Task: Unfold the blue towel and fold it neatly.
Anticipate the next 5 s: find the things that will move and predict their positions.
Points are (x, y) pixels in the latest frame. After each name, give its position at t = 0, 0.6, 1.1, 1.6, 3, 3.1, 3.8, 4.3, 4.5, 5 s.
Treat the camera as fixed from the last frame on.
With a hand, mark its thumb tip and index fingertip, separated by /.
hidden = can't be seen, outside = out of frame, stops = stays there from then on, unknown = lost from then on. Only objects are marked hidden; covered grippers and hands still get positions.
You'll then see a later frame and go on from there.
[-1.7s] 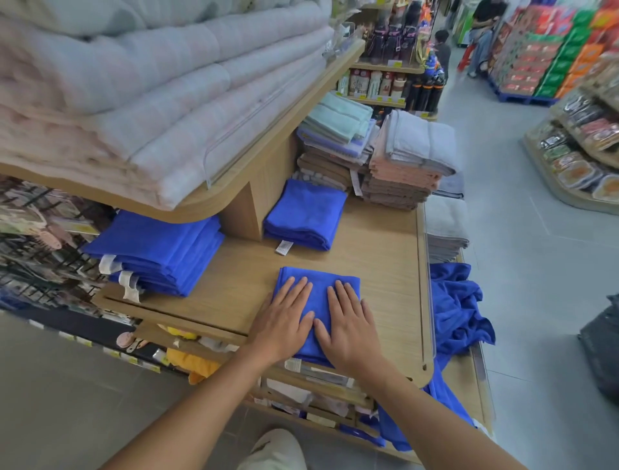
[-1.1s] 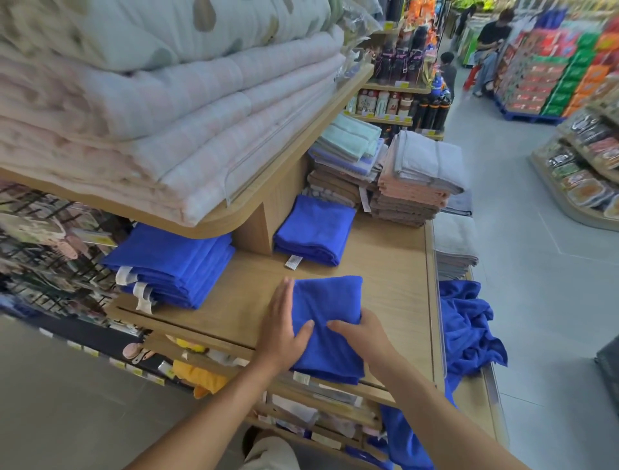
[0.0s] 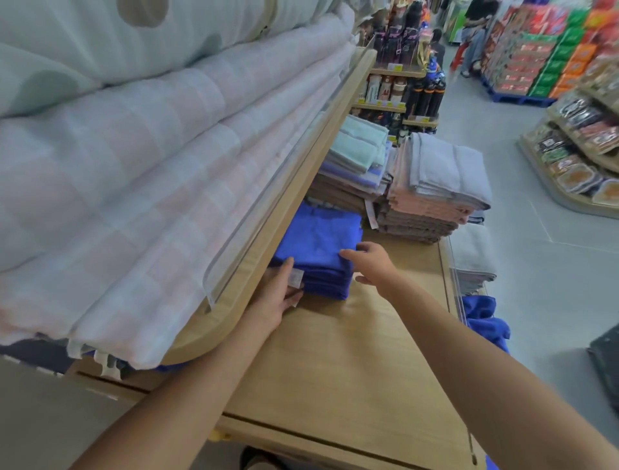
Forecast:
blue towel: hidden hidden (481, 380) (526, 420) (426, 357) (424, 353) (419, 355) (414, 385) (413, 391) (419, 382)
left hand: (293, 260)/(294, 269) (420, 374)/(418, 340) (423, 375)/(420, 339) (473, 408)/(460, 368) (371, 390)/(388, 393) (363, 374)/(369, 372) (325, 383)/(328, 377) (390, 361)/(395, 361) (458, 318)/(461, 313) (471, 283)/(463, 295)
right hand: (342, 250)/(347, 250) (497, 369)/(494, 357) (481, 383)/(483, 389) (574, 338)/(583, 341) (421, 452)/(393, 426) (425, 416)/(414, 410) (443, 403)/(458, 440) (417, 412)/(450, 448) (417, 412)/(447, 447) (423, 410)/(431, 432)

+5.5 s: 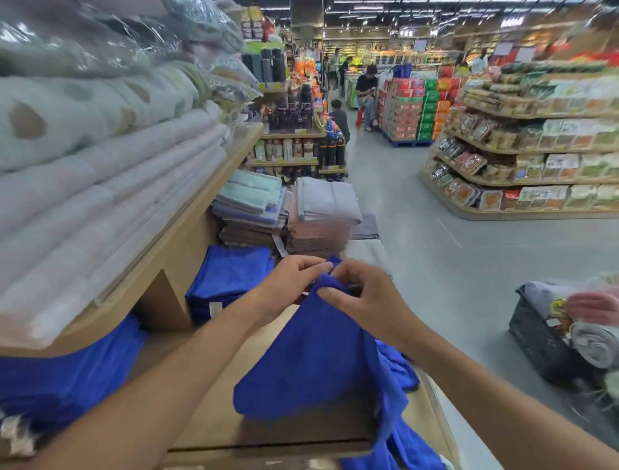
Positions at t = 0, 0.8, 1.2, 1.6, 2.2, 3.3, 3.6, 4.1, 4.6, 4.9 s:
blue towel: (314, 359) (312, 288) (292, 255) (310, 252) (310, 269) (284, 394) (278, 394) (277, 407) (278, 403) (274, 413)
left hand: (333, 262)/(340, 278) (313, 177)/(320, 193) (252, 88)/(263, 107) (218, 121)/(232, 133) (137, 159)/(150, 181) (191, 312)/(193, 306) (150, 435)/(155, 437) outside outside/(180, 466) outside
right hand: (320, 290)/(330, 291) (347, 241)/(359, 251) (395, 242)/(394, 257) (430, 230)/(418, 211) (448, 191)/(443, 205) (339, 292)/(342, 289) (293, 379)/(297, 348) (291, 383)/(294, 352) stops

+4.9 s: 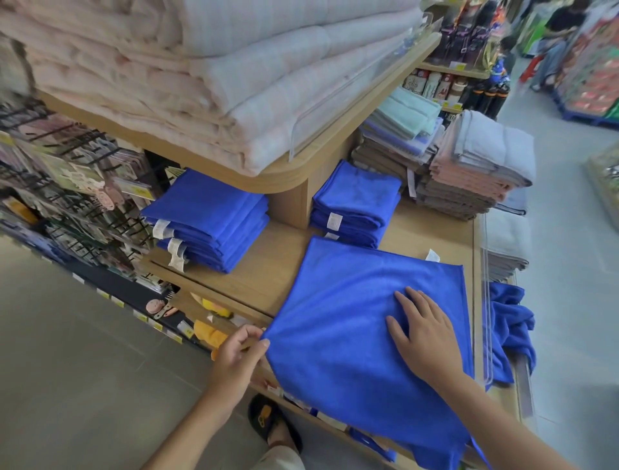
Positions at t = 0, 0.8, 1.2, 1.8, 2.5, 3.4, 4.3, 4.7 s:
blue towel: (368, 334) (372, 333) (377, 328) (377, 326) (376, 326) (376, 276) (363, 310) (366, 312)
left hand: (267, 340)/(262, 343) (266, 373)/(271, 389) (292, 400)/(286, 407) (242, 360)/(256, 356) (314, 253)/(302, 242) (312, 176)/(310, 175) (343, 283)/(349, 266) (346, 299)/(342, 268)
right hand: (391, 317)/(401, 294) (391, 317)/(399, 293) (391, 317)/(399, 293) (392, 317)/(400, 294) (438, 293)/(425, 276) (480, 215)/(477, 214) (378, 305)/(377, 280) (401, 310)/(420, 289)

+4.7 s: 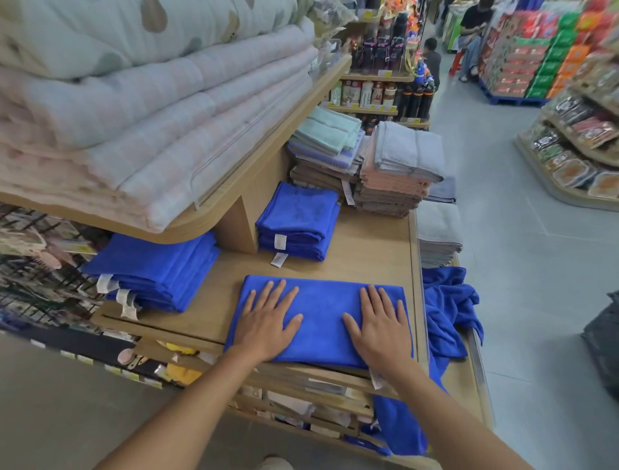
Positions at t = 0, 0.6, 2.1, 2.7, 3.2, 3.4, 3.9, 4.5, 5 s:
blue towel: (321, 322) (318, 320) (327, 318) (314, 318) (315, 317) (323, 319) (312, 305) (309, 177) (305, 204)
left hand: (298, 314)/(293, 285) (299, 313)/(293, 283) (302, 291)/(308, 275) (303, 294)/(308, 270) (304, 302)/(305, 275) (303, 301)/(306, 274) (292, 291)/(277, 258) (279, 195)/(279, 203) (276, 217)/(280, 221)
right hand: (348, 314)/(366, 290) (373, 327)/(408, 297) (333, 288)/(339, 273) (313, 297)/(323, 275) (313, 305)/(334, 280) (337, 305)/(374, 293) (322, 295)/(323, 283) (315, 167)/(321, 169) (315, 214)/(329, 208)

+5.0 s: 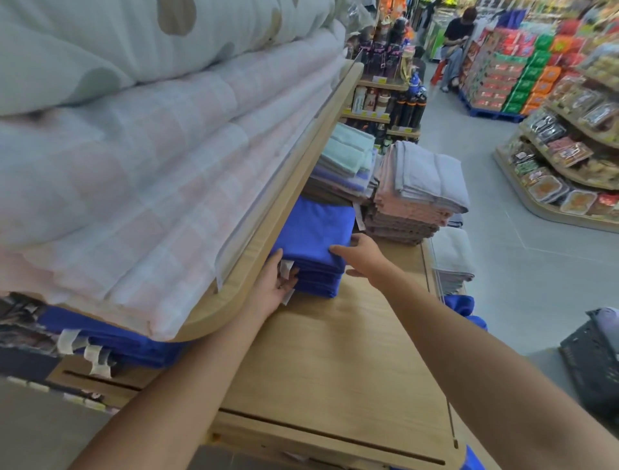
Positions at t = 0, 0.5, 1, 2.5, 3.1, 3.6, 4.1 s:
blue towel: hidden hidden (451, 354) (409, 302) (379, 350) (390, 344) (377, 348)
left hand: (286, 250)/(289, 254) (393, 335)/(395, 317) (427, 337)/(426, 311) (369, 320)/(397, 337) (325, 387)/(354, 399) (345, 352)/(357, 343) (333, 315)/(345, 312)
right hand: (329, 246)/(343, 238) (471, 310)/(463, 305) (456, 368)/(458, 347) (484, 240)/(489, 239) (344, 441)/(356, 446) (372, 404)/(382, 440) (370, 404)/(381, 439)

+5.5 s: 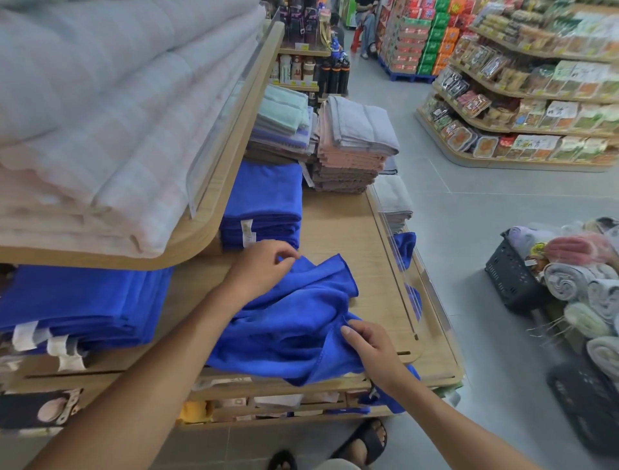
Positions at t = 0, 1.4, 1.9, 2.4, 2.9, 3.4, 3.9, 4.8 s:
blue towel: (288, 320) (396, 301) (454, 280) (496, 246) (472, 207) (458, 317) (340, 387) (306, 326)
left hand: (290, 259)/(299, 260) (404, 187)/(404, 191) (506, 62)/(520, 71) outside outside (155, 174)/(188, 179) (195, 347)/(198, 341) (205, 320)/(213, 315)
right hand: (341, 325)/(351, 348) (401, 182)/(418, 191) (514, 157)/(498, 156) (580, 165)/(566, 177) (588, 142)/outside outside (425, 296)/(416, 298) (331, 296)/(326, 269)

